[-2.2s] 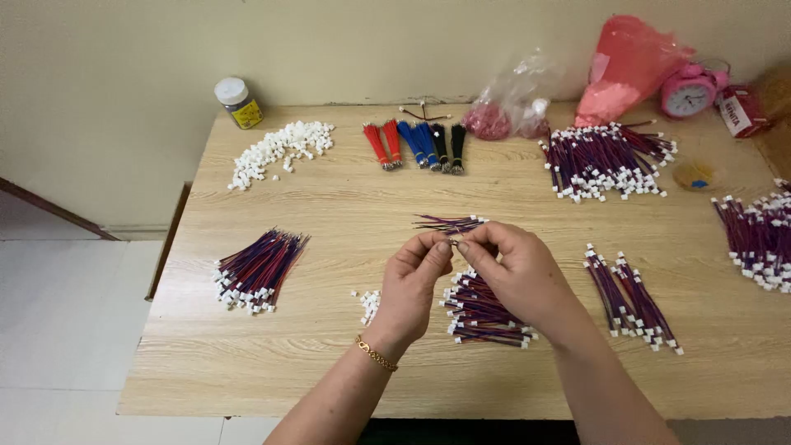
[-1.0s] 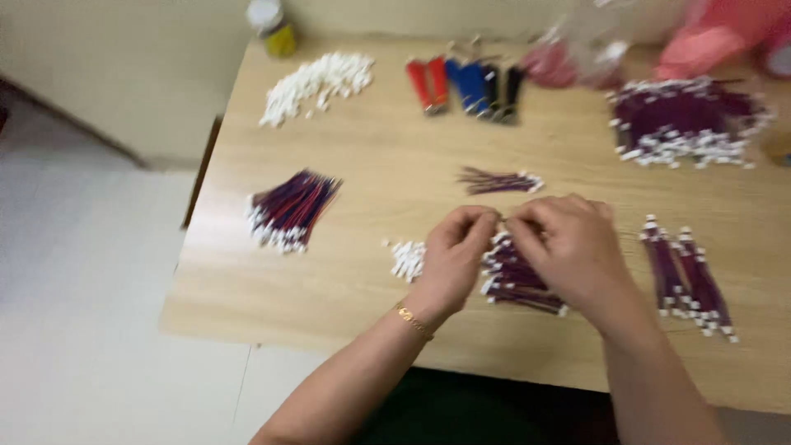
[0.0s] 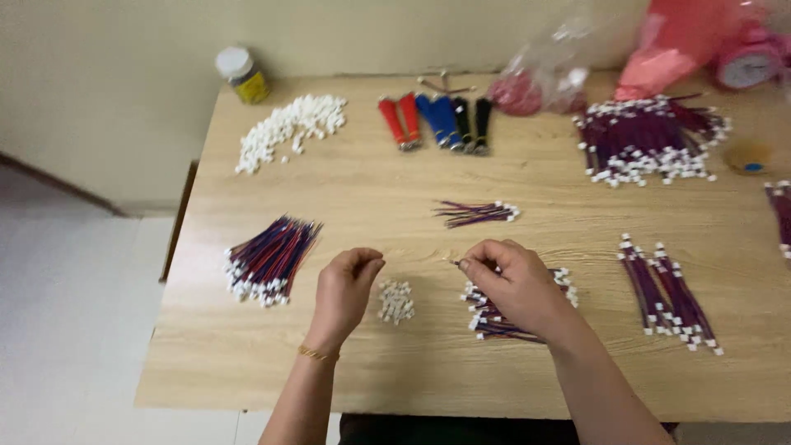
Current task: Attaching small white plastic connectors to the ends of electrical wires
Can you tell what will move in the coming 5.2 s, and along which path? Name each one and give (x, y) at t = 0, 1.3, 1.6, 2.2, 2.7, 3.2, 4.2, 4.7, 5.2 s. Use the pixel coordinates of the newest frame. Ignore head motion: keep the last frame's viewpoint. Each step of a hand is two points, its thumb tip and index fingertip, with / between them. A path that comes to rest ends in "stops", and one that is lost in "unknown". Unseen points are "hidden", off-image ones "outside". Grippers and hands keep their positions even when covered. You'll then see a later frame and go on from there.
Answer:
red, blue and black wire set with white plug: (460, 262) (501, 277) (500, 275) (497, 271) (498, 272) (501, 268) (502, 263) (513, 255) (505, 269)
small white plastic connector: hidden (477, 269) (478, 268) (481, 273) (484, 275) (485, 270) (494, 265) (502, 251) (501, 269)
left hand: (379, 264)/(380, 257) (470, 270)/(476, 260) (470, 271)/(476, 259) (474, 272)/(479, 264) (479, 274)/(484, 266) (482, 272)/(485, 262) (485, 261)/(491, 254) (482, 268)/(484, 262) (495, 267)/(499, 261)
right hand: (467, 266)/(468, 269) (506, 280)/(512, 294) (505, 283)/(508, 294) (502, 281)/(505, 290) (501, 282)/(505, 293) (508, 276)/(506, 282) (506, 268)/(503, 276) (520, 254)/(510, 257) (512, 275)/(506, 274)

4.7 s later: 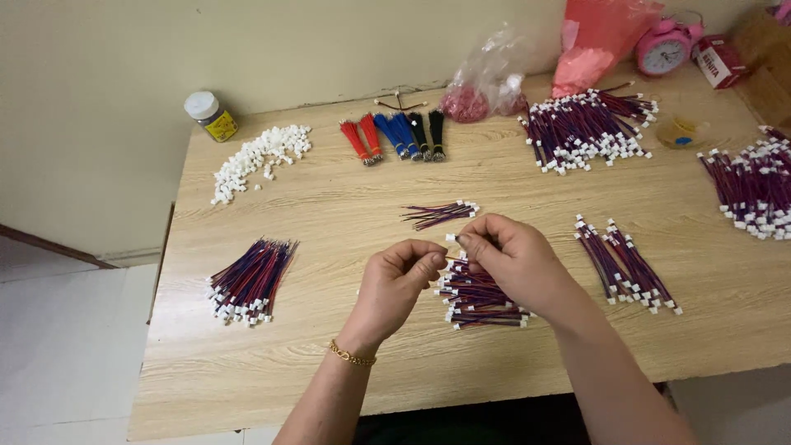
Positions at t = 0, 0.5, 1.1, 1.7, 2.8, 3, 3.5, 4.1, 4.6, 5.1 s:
red, blue and black wire set with white plug: (461, 240) (453, 252) (442, 253) (451, 249) (475, 273) hidden hidden hidden hidden hidden
small white plastic connector: (451, 237) (450, 252) (432, 248) (439, 250) hidden hidden hidden hidden hidden hidden
red, blue and black wire set with white plug: hidden hidden hidden hidden hidden hidden (457, 207) (465, 215) (458, 237) (447, 229)
left hand: (439, 257)/(441, 252) (444, 251)/(448, 246) (427, 248)/(427, 240) (432, 252)/(439, 242) (445, 221)/(444, 215) (458, 222)/(450, 213) (451, 213)/(450, 210) (461, 220)/(468, 214) (438, 239)/(441, 240) (414, 224)/(432, 227)
right hand: (466, 237)/(460, 242) (460, 256)/(455, 256) (451, 266)/(446, 272) (460, 256)/(461, 258) (472, 275)/(475, 271) (467, 273)/(476, 267) (472, 209)/(474, 197) (483, 205)/(488, 178) (476, 224)/(481, 216) (462, 234)/(461, 237)

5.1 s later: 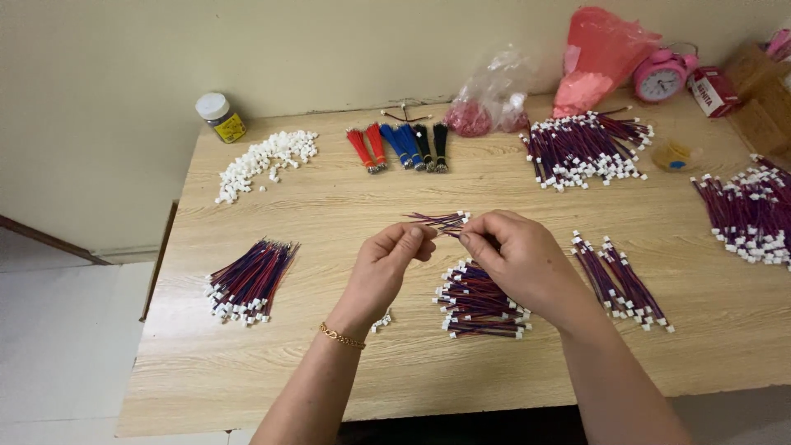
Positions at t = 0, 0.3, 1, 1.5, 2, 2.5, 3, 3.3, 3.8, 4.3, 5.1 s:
red, blue and black wire set with white plug: (450, 234) (453, 238) (455, 236) (465, 238) (463, 225) (467, 225) stops
left hand: (418, 228)/(435, 232) (448, 244)/(447, 239) (443, 237)/(447, 237) (432, 226)/(434, 230) (409, 215)/(414, 220) (413, 216)/(416, 219) (412, 219)/(417, 222) (415, 219)/(423, 223) (416, 220)/(424, 222) (413, 220)/(424, 217) (427, 231)/(428, 232)
right hand: (465, 239)/(464, 242) (465, 241)/(464, 244) (467, 240)/(463, 245) (487, 217)/(476, 220) (519, 222)/(516, 206) (526, 217)/(514, 206) (516, 234)/(516, 204) (521, 233)/(524, 201) (523, 232)/(529, 206) (524, 229)/(530, 205) (529, 232)/(533, 211)

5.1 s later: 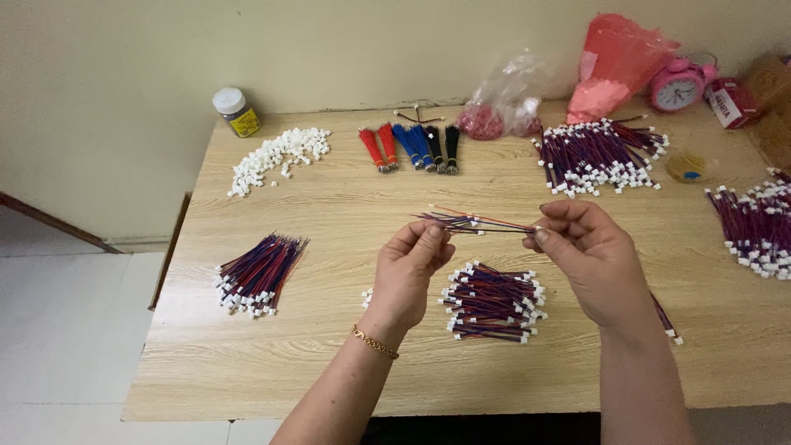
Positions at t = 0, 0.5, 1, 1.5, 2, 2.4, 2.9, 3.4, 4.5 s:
red, blue and black wire set with white plug: (482, 224) (482, 223) (483, 230) (485, 239) (490, 241) (498, 251) (491, 260) (477, 264) (481, 271)
left hand: (437, 231)/(438, 231) (433, 223)/(437, 225) (453, 233)/(448, 225) (456, 234)/(464, 232) (436, 236)/(448, 233) (444, 244)/(456, 242) (465, 256)/(475, 249) (463, 264)/(467, 252) (477, 272)/(476, 267)
right hand: (540, 235)/(545, 214) (534, 234)/(547, 217) (534, 240)/(545, 222) (527, 253)/(536, 233) (541, 249)/(545, 233) (556, 249)/(546, 237) (495, 262)/(487, 250) (489, 271)/(481, 276) (489, 279)/(482, 279)

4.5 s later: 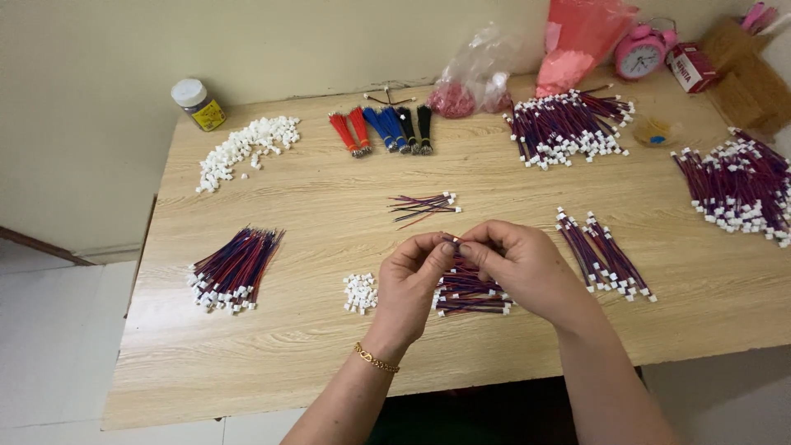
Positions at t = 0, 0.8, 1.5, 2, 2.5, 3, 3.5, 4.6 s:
red, blue and black wire set with white plug: (456, 242) (452, 235) (459, 237) (460, 243) (457, 248) (456, 255) (458, 257) (466, 265)
left hand: (452, 244)/(451, 239) (410, 234)/(414, 233) (422, 238)/(422, 231) (432, 239)/(424, 231) (426, 242)/(406, 225) (414, 254)/(400, 240) (416, 260)/(400, 243) (419, 269)/(400, 250)
right hand: (464, 249)/(458, 250) (497, 236)/(493, 237) (505, 246)/(504, 241) (506, 251)/(505, 243) (503, 262)/(503, 247) (505, 261)/(501, 244) (512, 261)/(510, 240) (522, 266)/(525, 238)

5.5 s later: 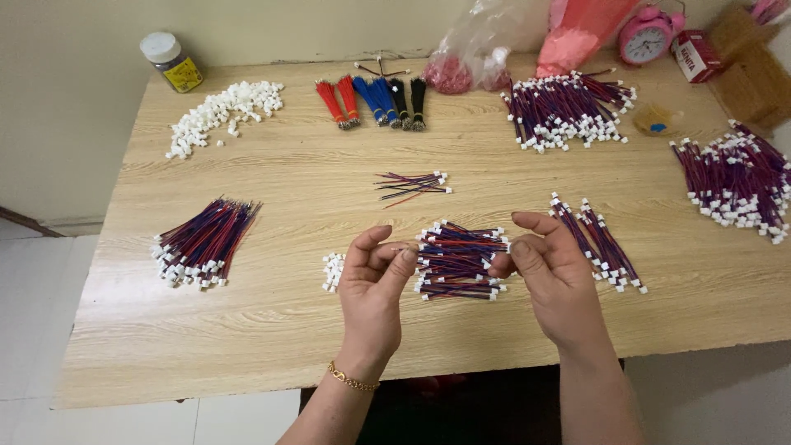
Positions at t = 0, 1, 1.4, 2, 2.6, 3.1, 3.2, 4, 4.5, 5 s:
left hand: (411, 253)/(386, 229) (400, 250)/(381, 234) (408, 250)/(397, 239) (415, 252)/(403, 235) (409, 255)/(398, 230) (405, 254)/(391, 231) (400, 250)/(385, 228) (404, 253)/(393, 227) (409, 255)/(398, 231) (421, 255)/(425, 255)
right hand: (520, 244)/(517, 220) (517, 248)/(515, 224) (503, 255)/(512, 223) (505, 253)/(515, 223) (509, 250)/(520, 219) (512, 249)/(525, 218) (505, 251)/(520, 220) (515, 247)/(532, 217) (516, 249)/(534, 218) (508, 255)/(525, 222)

